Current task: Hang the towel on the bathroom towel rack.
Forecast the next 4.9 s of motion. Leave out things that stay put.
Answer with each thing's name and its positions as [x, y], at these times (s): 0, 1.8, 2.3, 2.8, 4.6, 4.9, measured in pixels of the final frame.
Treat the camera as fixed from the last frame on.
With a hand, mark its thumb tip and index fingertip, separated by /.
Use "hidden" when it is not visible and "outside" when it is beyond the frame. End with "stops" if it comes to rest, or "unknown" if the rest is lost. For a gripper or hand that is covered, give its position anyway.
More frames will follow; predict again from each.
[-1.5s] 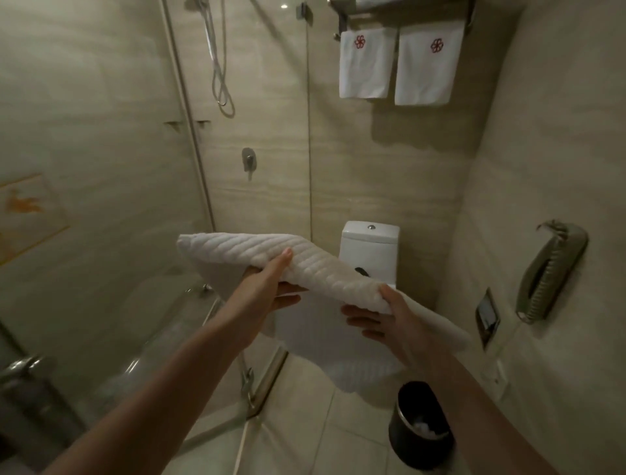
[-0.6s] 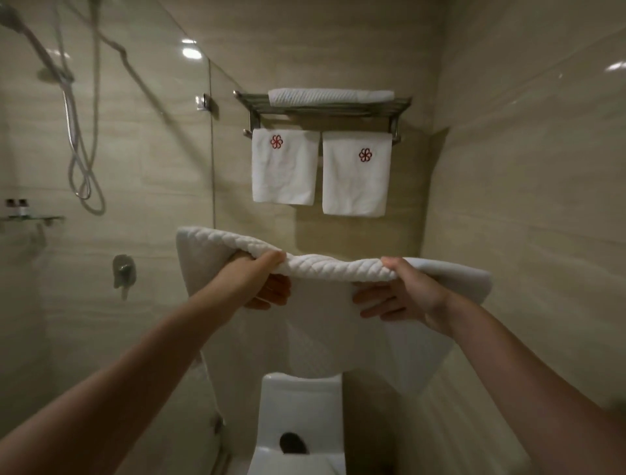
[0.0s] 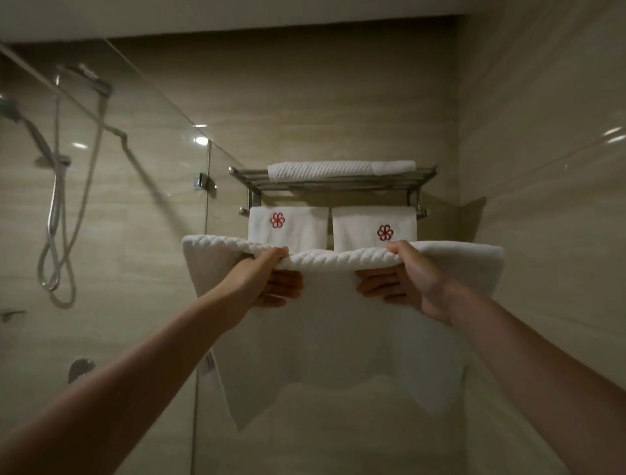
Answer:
white quilted towel: [333, 309] [345, 116] [346, 131] [346, 144] [340, 149] [357, 142]
left hand: [288, 248]/[300, 270] [335, 133]/[323, 134] unknown
right hand: [384, 248]/[356, 278] [361, 129]/[368, 103] unknown

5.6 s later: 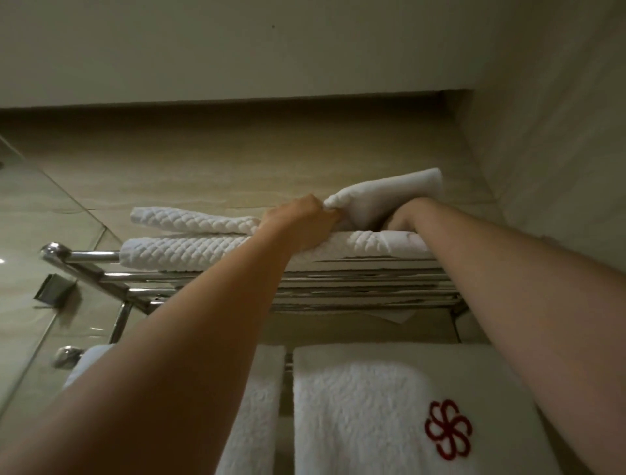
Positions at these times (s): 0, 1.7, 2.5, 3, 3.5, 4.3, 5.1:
white quilted towel: [337, 204] [317, 223] [275, 209] [274, 206] [257, 213] [252, 218] [290, 217]
left hand: [343, 207]/[319, 220] [283, 174]/[297, 188] [262, 203]/[248, 243] unknown
right hand: [364, 225]/[364, 236] [325, 212]/[338, 236] [275, 187]/[295, 198] [276, 184]/[295, 191] [258, 201]/[278, 209] [246, 229]/[268, 232] [297, 210]/[310, 217]

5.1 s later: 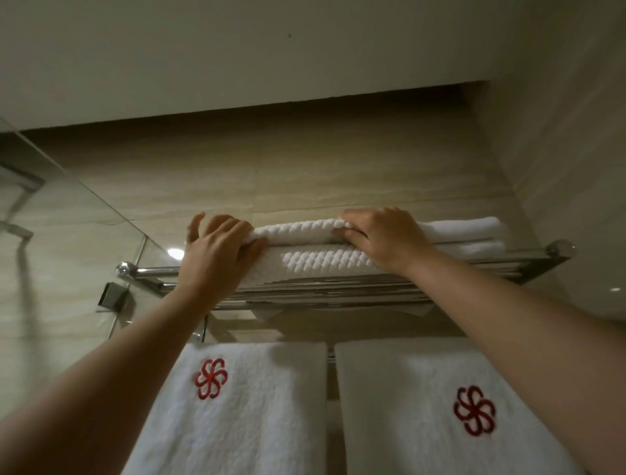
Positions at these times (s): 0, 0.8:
left hand: [265, 240]/[252, 237] [282, 270]/[263, 239]
right hand: [332, 226]/[342, 230] [370, 270]/[362, 223]

